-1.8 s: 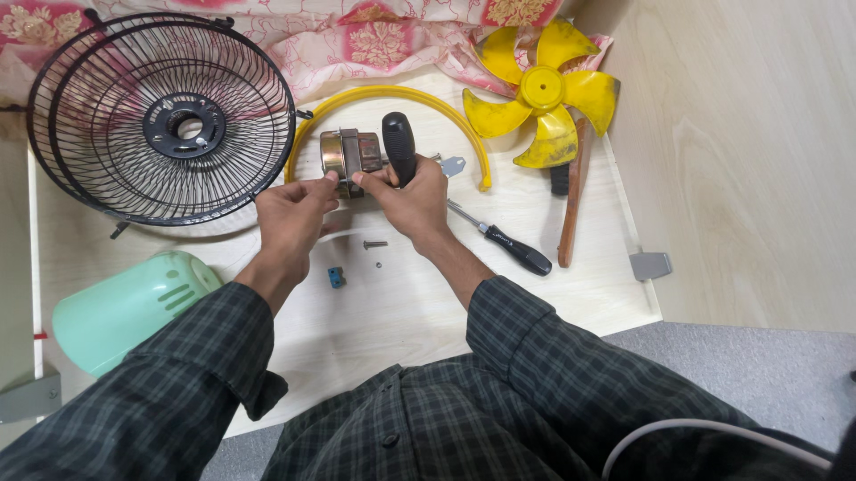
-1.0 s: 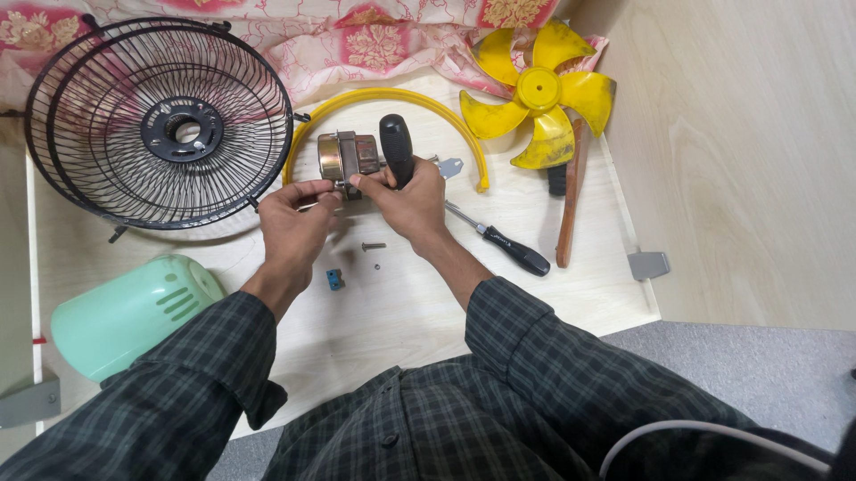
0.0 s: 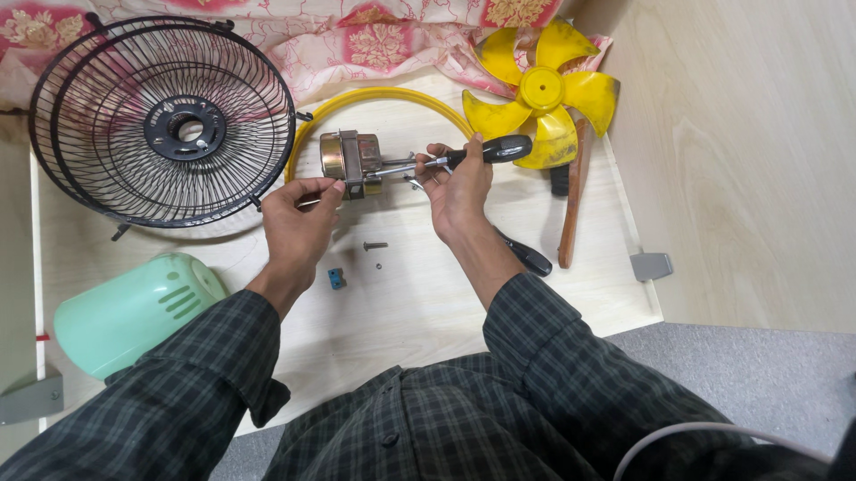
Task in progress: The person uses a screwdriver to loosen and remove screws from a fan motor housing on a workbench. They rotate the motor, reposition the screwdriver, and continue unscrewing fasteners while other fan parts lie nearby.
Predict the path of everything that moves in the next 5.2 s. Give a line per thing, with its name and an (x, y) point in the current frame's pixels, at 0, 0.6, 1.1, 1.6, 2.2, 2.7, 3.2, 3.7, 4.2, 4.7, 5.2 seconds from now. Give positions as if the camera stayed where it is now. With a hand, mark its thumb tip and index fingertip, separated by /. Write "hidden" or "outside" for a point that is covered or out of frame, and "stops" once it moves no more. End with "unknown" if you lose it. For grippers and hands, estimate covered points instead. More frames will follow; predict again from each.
black-handled screwdriver: (457, 158) (453, 161) (453, 165) (451, 161) (452, 169) (450, 166) (451, 162) (452, 160) (456, 165) (398, 142) (380, 141)
right hand: (479, 136)/(462, 148) (477, 140)/(463, 152) (476, 148)/(459, 159) (450, 147)/(452, 151) (447, 151)/(456, 163) (463, 154)/(457, 155) (469, 150)/(459, 150) (457, 141)/(459, 157) (439, 145)/(444, 151) (358, 175)/(388, 174) (355, 177)/(370, 168)

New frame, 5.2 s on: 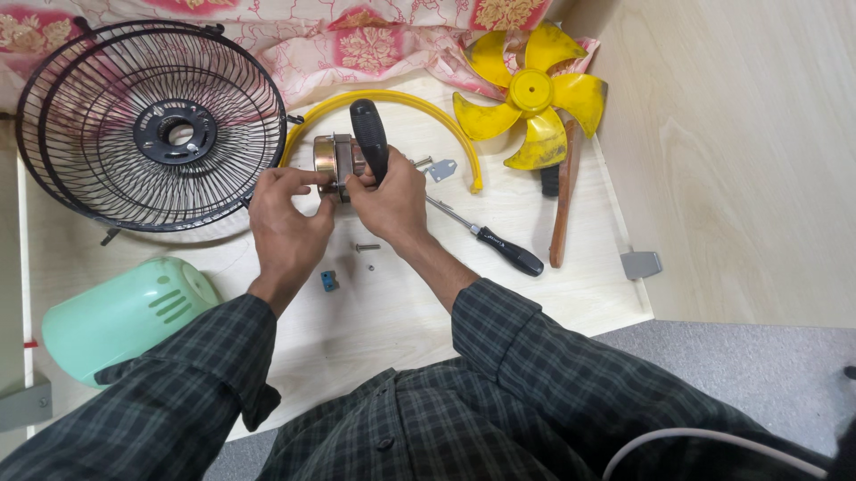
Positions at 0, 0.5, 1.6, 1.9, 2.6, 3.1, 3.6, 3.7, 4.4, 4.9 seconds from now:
black-handled screwdriver: (372, 142) (373, 141) (374, 144) (376, 145) (371, 146) (369, 148) (368, 149) (368, 148) (459, 160) (448, 159)
right hand: (348, 177)/(362, 168) (349, 176)/(361, 159) (352, 174)/(363, 161) (355, 175)/(364, 162) (353, 174)/(363, 168) (352, 175)/(363, 172) (351, 174)/(363, 174) (351, 174)/(363, 174) (473, 137)/(460, 141) (464, 140)/(457, 144)

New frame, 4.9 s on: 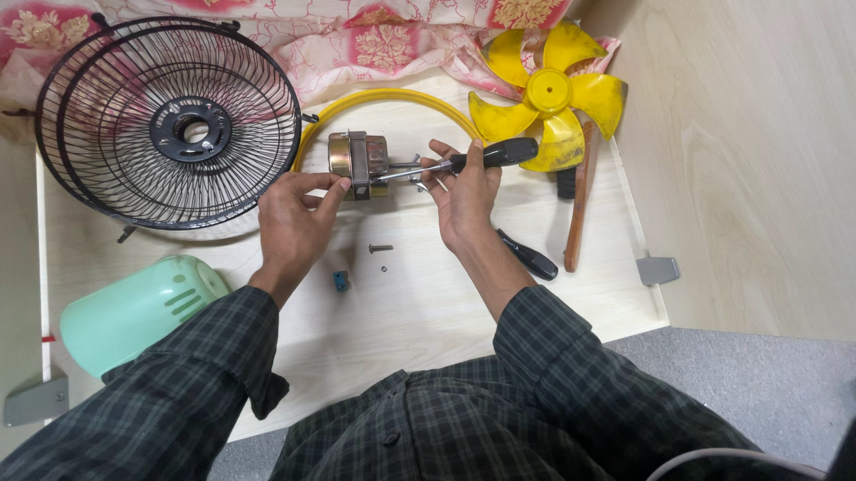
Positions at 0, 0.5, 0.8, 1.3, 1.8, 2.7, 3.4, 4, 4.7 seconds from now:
black-handled screwdriver: (460, 162) (459, 160) (460, 163) (456, 171) (460, 166) (388, 144) (377, 133) (381, 130) (385, 127)
right hand: (477, 143)/(470, 147) (479, 139)/(472, 145) (480, 143)/(471, 147) (479, 152)/(466, 155) (459, 150)/(468, 159) (363, 191)/(381, 173) (365, 176)/(381, 175) stops

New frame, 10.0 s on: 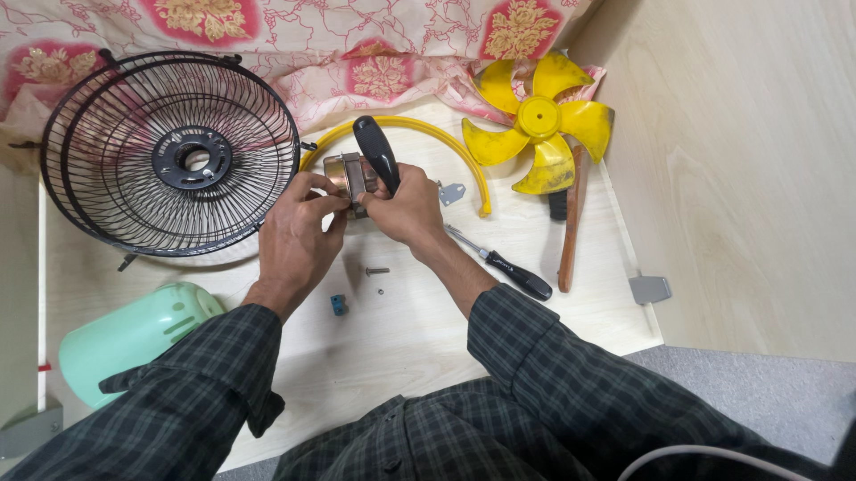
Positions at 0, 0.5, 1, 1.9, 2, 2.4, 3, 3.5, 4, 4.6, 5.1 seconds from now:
black-handled screwdriver: (379, 154) (372, 152) (377, 147) (370, 139) (367, 139) (369, 143) (372, 143) (375, 148) (383, 146) stops
left hand: (345, 218)/(347, 206) (341, 219)/(345, 207) (347, 224)/(346, 207) (349, 218)/(346, 205) (353, 216)/(349, 209) (349, 225)/(339, 177) (353, 221)/(346, 204) stops
right hand: (361, 198)/(379, 198) (364, 196)/(375, 196) (362, 203)/(369, 186) (364, 193)/(377, 183) (365, 191)/(378, 184) (363, 200)/(381, 181) (371, 194)/(375, 185) (363, 195)/(374, 189) (362, 199)/(379, 190) stops

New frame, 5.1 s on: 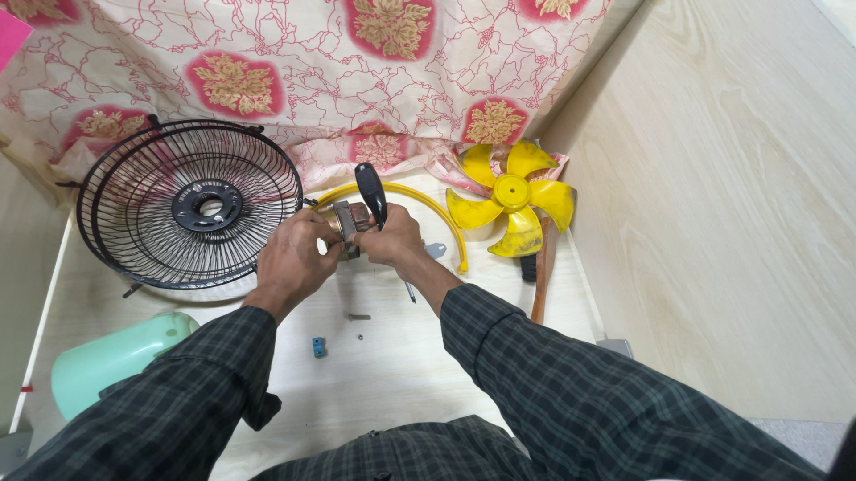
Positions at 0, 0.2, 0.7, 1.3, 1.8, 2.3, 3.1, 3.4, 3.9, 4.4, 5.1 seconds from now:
black-handled screwdriver: (373, 195) (373, 196) (377, 196) (418, 213) (435, 222) (424, 227) (430, 222) (430, 222) (430, 223) (432, 230) (371, 195)
right hand: (351, 238)/(370, 230) (349, 239)/(370, 231) (351, 239)/(372, 229) (431, 183)/(412, 217) (455, 200)/(435, 220) (435, 209)/(424, 225) (442, 203)/(430, 218) (436, 208)/(423, 216) (433, 208)/(424, 218) (437, 216)/(429, 224) (347, 235)/(368, 238)

